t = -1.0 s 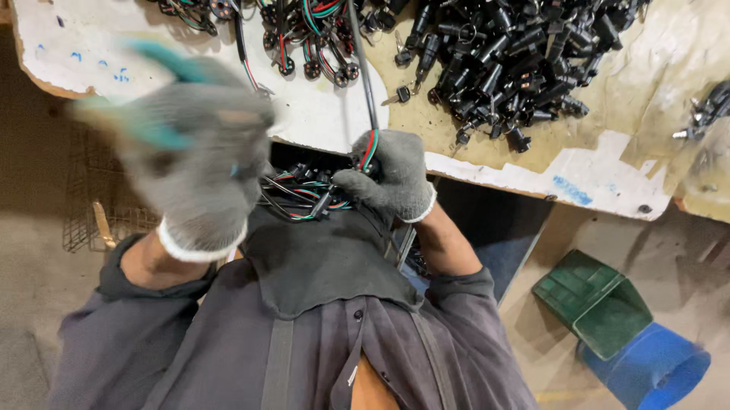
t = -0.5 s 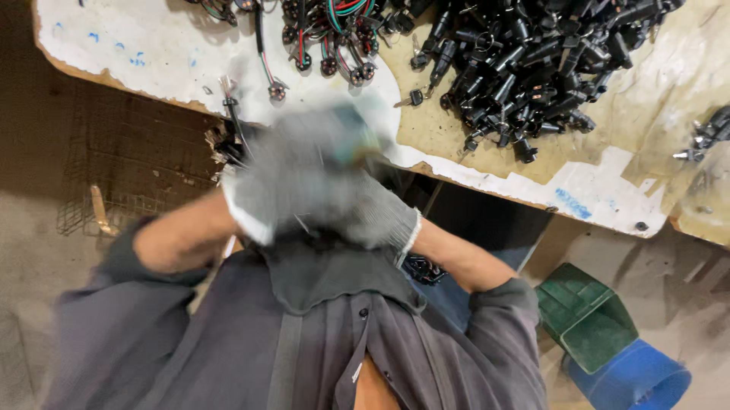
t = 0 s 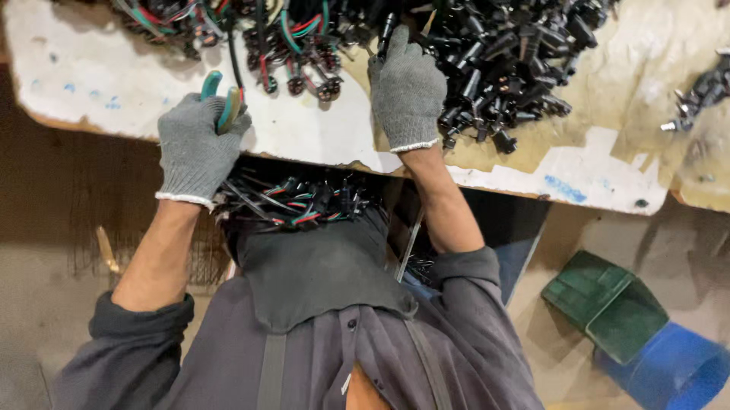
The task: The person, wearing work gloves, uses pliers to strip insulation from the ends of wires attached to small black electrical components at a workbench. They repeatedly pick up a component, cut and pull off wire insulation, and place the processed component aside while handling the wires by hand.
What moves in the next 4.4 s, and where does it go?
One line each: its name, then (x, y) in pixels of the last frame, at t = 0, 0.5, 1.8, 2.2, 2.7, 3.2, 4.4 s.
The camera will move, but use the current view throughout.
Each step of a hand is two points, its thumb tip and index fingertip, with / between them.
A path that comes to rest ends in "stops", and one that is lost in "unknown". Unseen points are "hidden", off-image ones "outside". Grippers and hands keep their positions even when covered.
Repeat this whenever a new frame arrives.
teal and yellow handled pliers: (219, 105) (242, 116) (228, 151) (329, 275) (236, 60) (262, 113) (292, 140)
black cable with red and green wires: (235, 63) (239, 48) (294, 95) (299, 126) (290, 176) hidden hidden
black cable with red and green wires: hidden hidden hidden hidden hidden (272, 75) (314, 104)
left hand: (250, 119)/(234, 114) (246, 134)/(246, 109) (296, 168)/(294, 152) (360, 259)/(356, 243) (277, 71)/(242, 81) (293, 136)/(270, 126) (325, 172)/(330, 140)
right hand: (373, 57)/(403, 29) (410, 71)/(424, 48) (305, 204)/(308, 170) (329, 213)/(329, 196) (325, 224)/(313, 213) (337, 162)/(344, 135) (317, 212)/(330, 154)

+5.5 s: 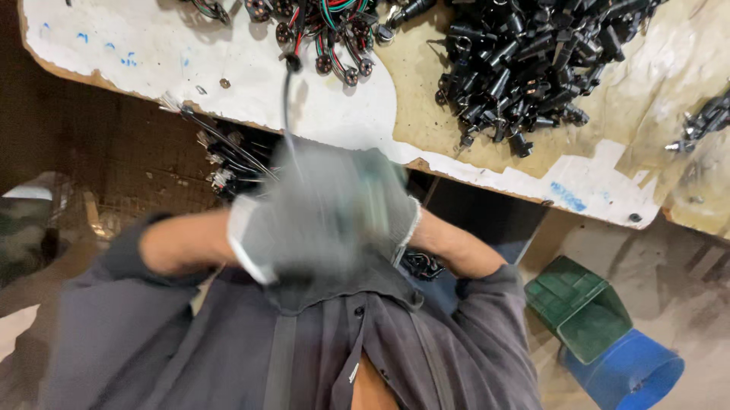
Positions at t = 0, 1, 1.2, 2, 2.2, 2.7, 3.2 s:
teal and yellow handled pliers: (371, 199) (284, 85) (256, 90) (341, 127) (187, 94) (374, 98) (296, 82)
black cable with red and green wires: hidden (303, 40) (313, 72) (364, 86) (376, 88) (279, 73) hidden
black ignition switch barrel: hidden (456, 112) (398, 146) (366, 164) (368, 166) hidden hidden
left hand: (367, 210)/(358, 208) (302, 98)/(303, 77) (322, 125)/(324, 100) (352, 147)/(353, 130) (319, 127)/(323, 116) (380, 134)/(382, 124) (299, 101)/(294, 73)
right hand: (318, 228)/(321, 201) (416, 111)/(437, 89) (373, 153)/(387, 127) (340, 186)/(352, 154) (332, 184)/(357, 167) (316, 220)/(329, 192) (412, 9)/outside

